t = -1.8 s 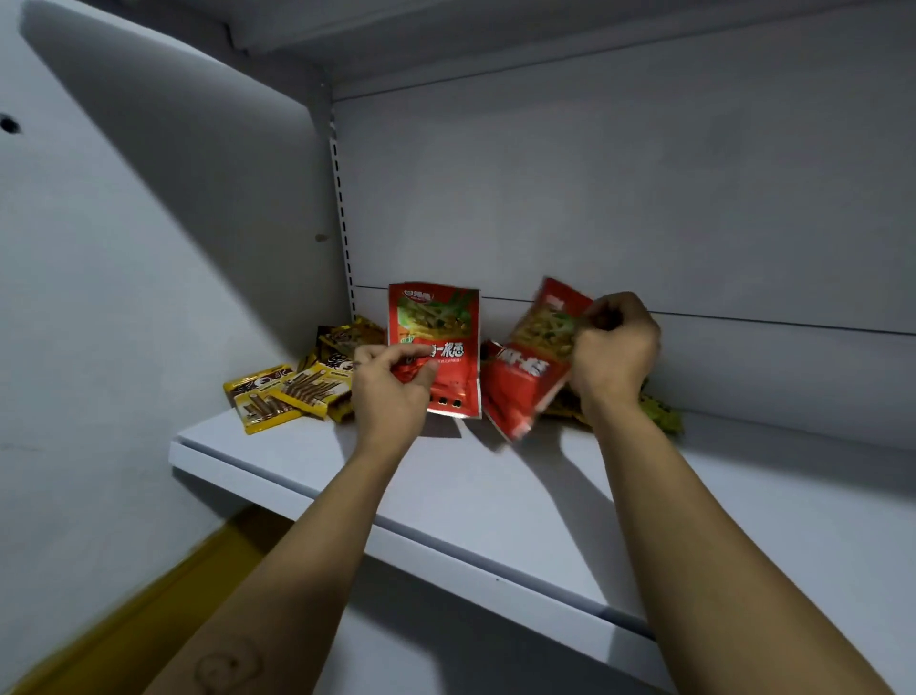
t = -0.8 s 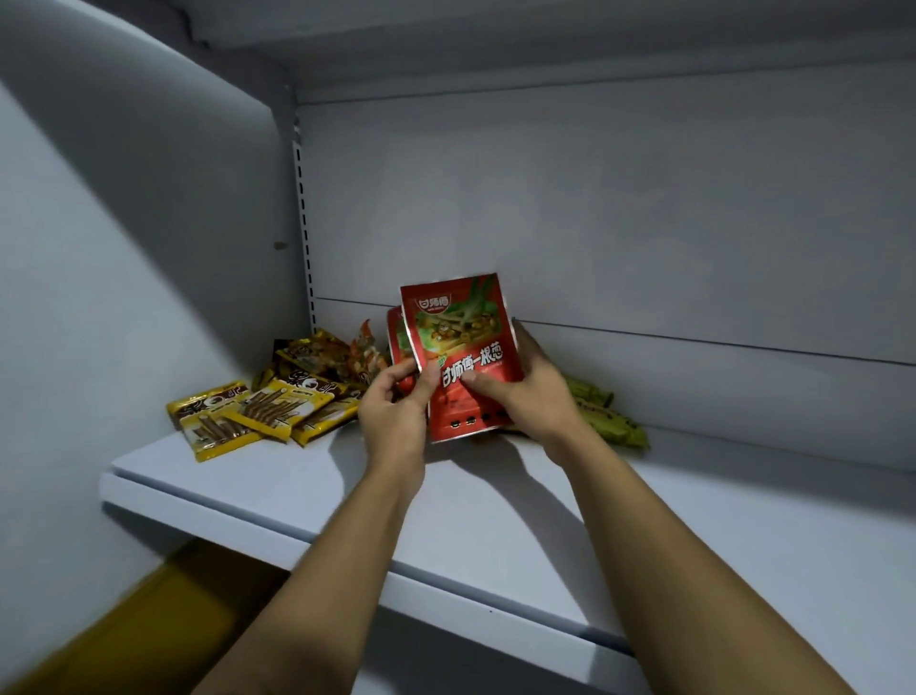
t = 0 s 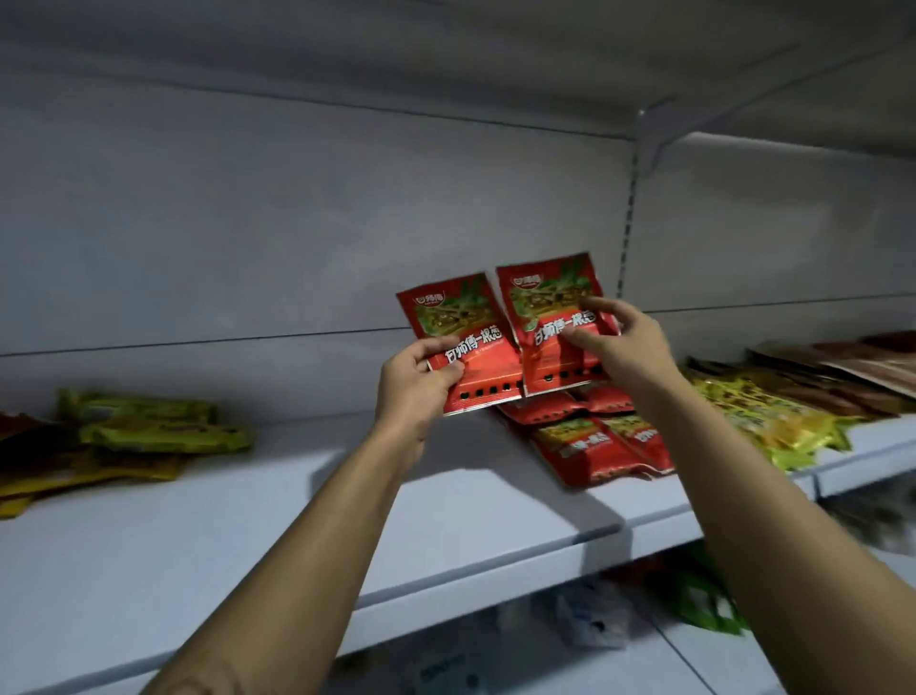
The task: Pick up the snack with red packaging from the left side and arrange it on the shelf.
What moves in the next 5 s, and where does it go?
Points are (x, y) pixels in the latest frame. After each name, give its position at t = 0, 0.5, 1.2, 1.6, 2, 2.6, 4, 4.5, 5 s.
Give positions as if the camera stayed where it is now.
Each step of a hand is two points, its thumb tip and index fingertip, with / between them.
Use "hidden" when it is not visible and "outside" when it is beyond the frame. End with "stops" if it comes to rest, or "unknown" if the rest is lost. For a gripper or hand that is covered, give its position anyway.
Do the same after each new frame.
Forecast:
red snack packet: (459, 344) (643, 429) (636, 418) (631, 427) (635, 433) (642, 437) hidden hidden hidden
red snack packet: (560, 322) (663, 417) (654, 405) (639, 414) (647, 415) (653, 426) stops
red snack packet: hidden hidden hidden hidden hidden hidden outside (32, 391) (76, 413)
left hand: (462, 367)/(461, 342) (614, 432)/(606, 417) (604, 422)/(593, 406) (609, 420)/(581, 397) (637, 470)/(612, 419) (617, 445)/(565, 390) outside outside outside
right hand: (558, 332)/(577, 301) (677, 423)/(675, 385) (671, 403)/(666, 381) (649, 423)/(633, 401) (652, 434)/(636, 406) (613, 389)/(604, 367) outside outside (108, 389)/(122, 374)

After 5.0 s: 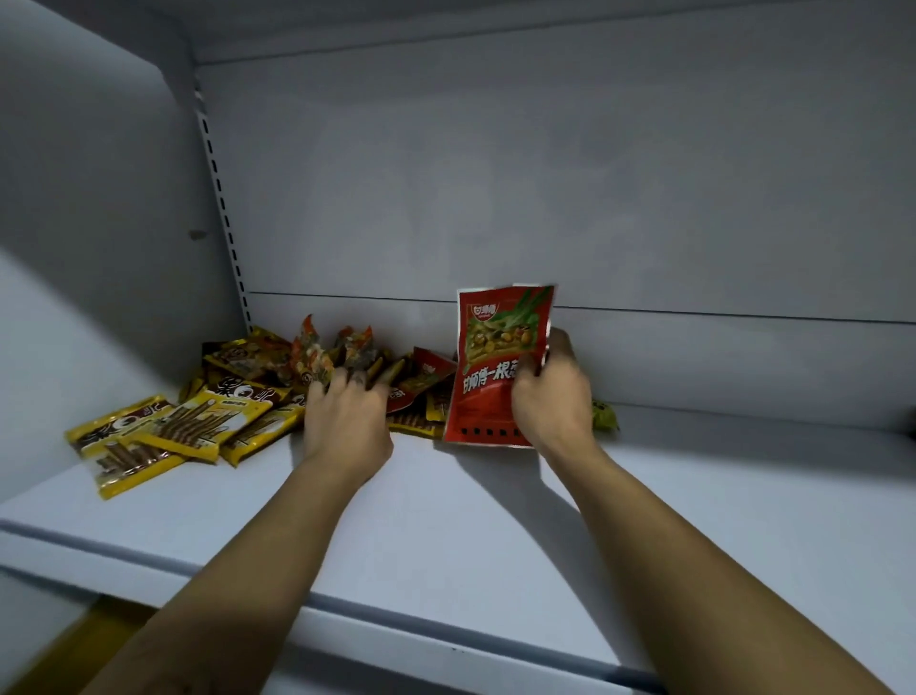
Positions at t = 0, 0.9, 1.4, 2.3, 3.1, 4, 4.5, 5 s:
red snack packet: (498, 365) (532, 329) (545, 318) outside outside outside outside outside
red snack packet: (418, 378) (478, 364) (469, 332) outside (878, 446) (869, 422) outside outside
left hand: (383, 412)/(387, 374) (480, 414)/(480, 402) (479, 354)/(445, 335) outside (886, 452)/(834, 423) (860, 432)/(853, 391) outside outside
right hand: (530, 349)/(534, 335) (473, 363)/(478, 352) (514, 333)/(525, 310) outside outside outside outside outside

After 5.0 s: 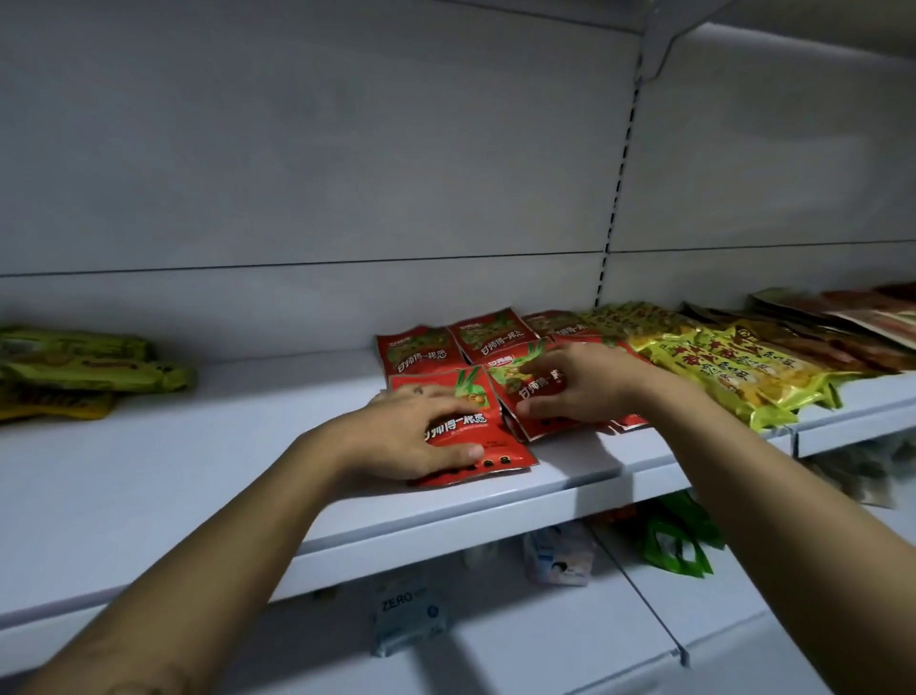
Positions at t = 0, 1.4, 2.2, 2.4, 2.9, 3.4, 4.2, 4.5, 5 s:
red snack packet: (532, 393) (542, 398) (542, 398) (542, 398) (542, 398) (542, 398) (559, 331) (482, 354) (464, 407)
red snack packet: (624, 408) (624, 408) (624, 408) (609, 365) (632, 392) (658, 396) (688, 400) stops
red snack packet: (421, 354) (412, 333) (422, 345) stops
red snack packet: (458, 424) (463, 425) (463, 425) (463, 425) (469, 427) (479, 432) (534, 451) stops
left hand: (485, 446)/(484, 401) (422, 370)/(413, 378) (451, 368)/(439, 343) (453, 355)/(442, 326) (505, 409)/(491, 386) (522, 419)/(506, 386) (565, 369)/(554, 331) (483, 374)/(465, 365) (472, 421)/(439, 413)
right hand: (511, 409)/(517, 368) (392, 338)/(419, 341) (515, 321)/(521, 306) (547, 332)/(559, 319) (568, 372)/(588, 356) (582, 354)/(602, 349) (585, 332)/(572, 309) (511, 373)/(503, 337) (493, 403)/(487, 375)

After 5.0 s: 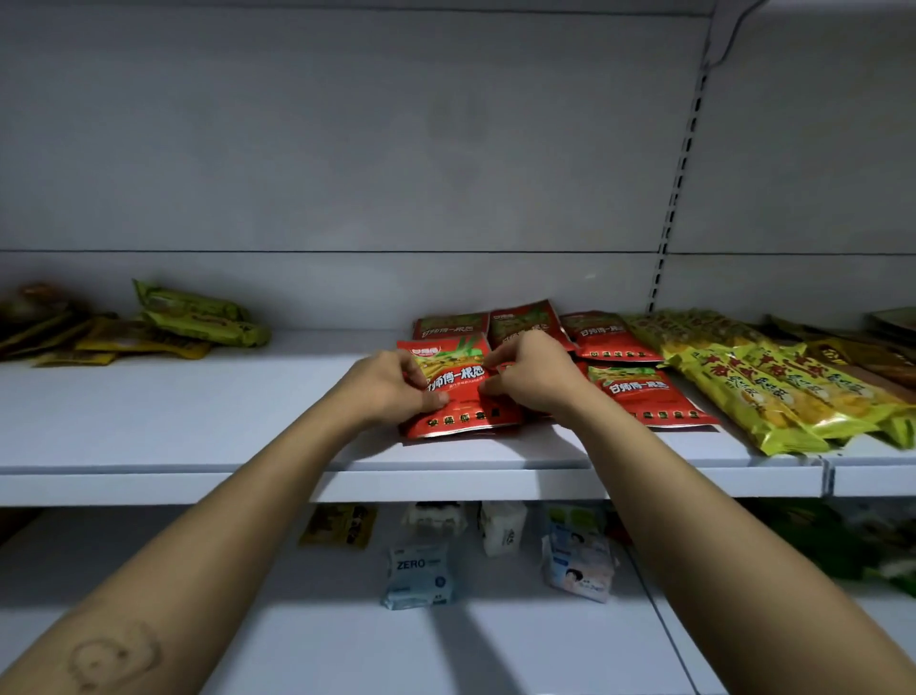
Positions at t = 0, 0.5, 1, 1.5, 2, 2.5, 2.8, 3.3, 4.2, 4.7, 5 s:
red snack packet: (608, 337) (608, 337) (608, 337) (608, 337) (603, 336) (596, 335) (592, 334) (593, 311) (591, 336) hidden hidden
left hand: (451, 395)/(424, 383) (495, 410)/(462, 376) (498, 428)/(465, 375) (495, 426)/(466, 383) (495, 425)/(466, 383) (493, 421)/(462, 364) (492, 424)/(467, 359) (490, 422)/(468, 362) (398, 365)/(378, 333) (115, 392)/(94, 357) outside
right hand: (478, 383)/(483, 358) (541, 342)/(539, 338) (552, 344)/(543, 322) (556, 301)/(546, 298) (557, 312)/(549, 313) (533, 345)/(549, 343) (593, 367)/(607, 349) (621, 302)/(619, 308) (411, 350)/(416, 301) (139, 372)/(150, 317) (0, 374)/(26, 329)

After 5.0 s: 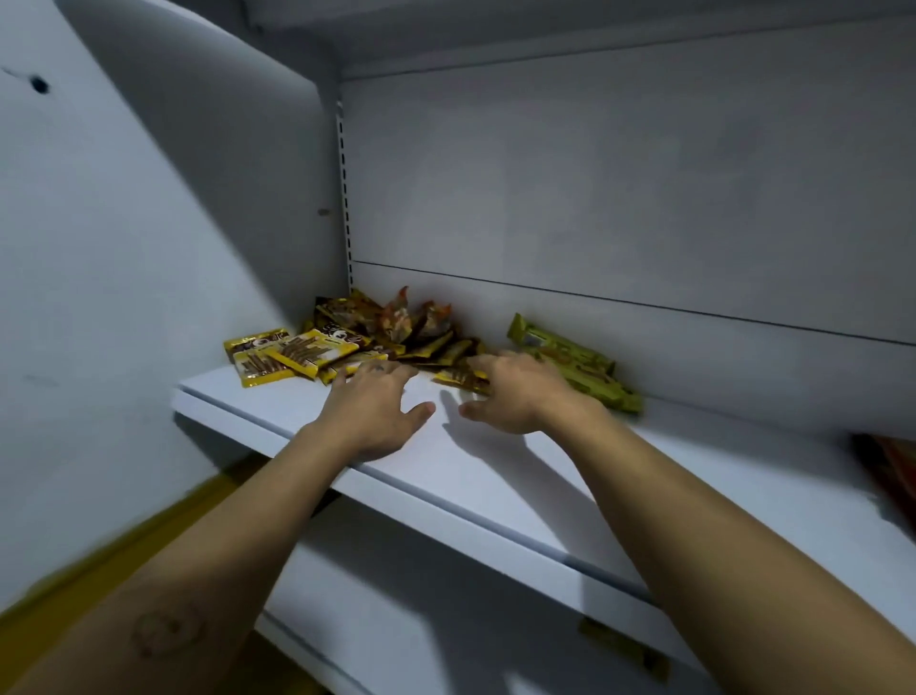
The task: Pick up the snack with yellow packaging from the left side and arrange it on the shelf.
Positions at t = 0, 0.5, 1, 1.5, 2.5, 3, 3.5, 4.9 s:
yellow wafer roll packet: (311, 350) (313, 341) (351, 356) (377, 355) (416, 289) (376, 311) (454, 240) (544, 315)
yellow wafer roll packet: (351, 364) (351, 364) (355, 381) (359, 400) (411, 341) (369, 361) (448, 297) (529, 358)
yellow wafer roll packet: (259, 357) (259, 357) (259, 357) (259, 357) (250, 362) (303, 373) (414, 278) (504, 326)
left hand: (433, 399)/(416, 361) (363, 359)/(335, 333) (378, 365)/(372, 355) (350, 331)/(370, 332) (325, 340)/(310, 326) (299, 371)/(274, 336) (435, 258)/(440, 267) (495, 385)/(490, 362)
right hand: (456, 402)/(466, 358) (398, 350)/(407, 337) (396, 351)/(406, 352) (381, 357)/(406, 353) (433, 306)/(435, 291) (384, 330)/(389, 315) (475, 251)/(483, 240) (549, 329)/(557, 328)

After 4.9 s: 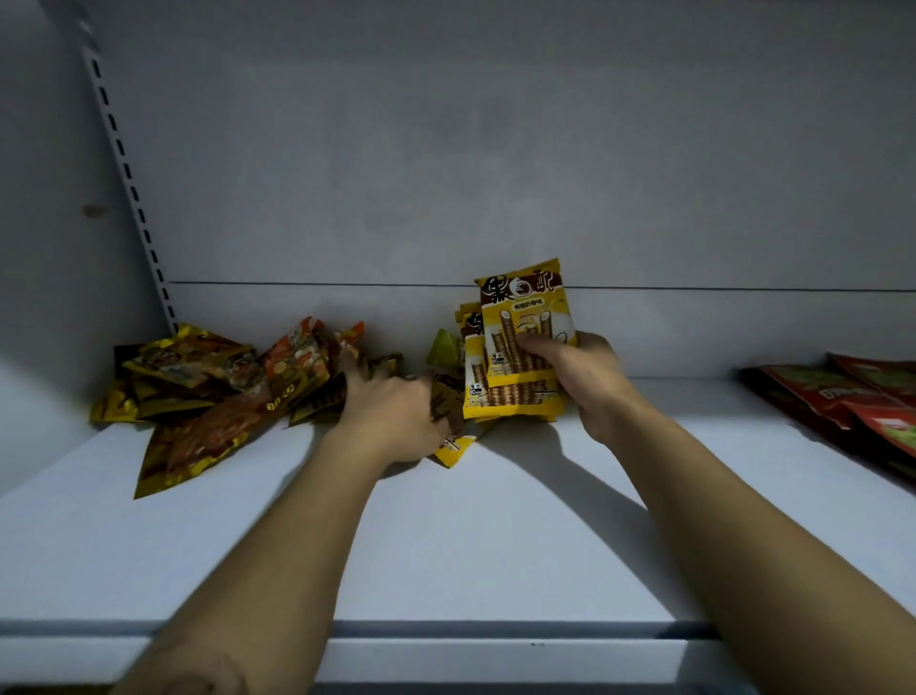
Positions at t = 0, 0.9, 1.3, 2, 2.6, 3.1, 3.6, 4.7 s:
yellow wafer roll packet: (525, 322) (669, 291) outside outside (789, 322) (709, 397) (718, 391) (743, 397)
yellow wafer roll packet: (504, 375) (640, 350) outside outside (712, 328) (676, 341) (667, 354) (641, 365)
yellow wafer roll packet: (469, 344) (619, 304) outside outside (750, 293) (672, 308) (662, 321) (643, 316)
left hand: (454, 415)/(430, 385) (596, 300)/(606, 330) (862, 271)/(845, 288) outside (710, 306)/(666, 319) (658, 317)/(622, 326) (645, 330)/(604, 339) (624, 327)/(601, 333)
right hand: (517, 335)/(520, 332) (660, 311)/(648, 318) outside outside (831, 345)/(829, 332) (721, 397)/(715, 392) (722, 378)/(725, 381) (674, 412)/(676, 399)

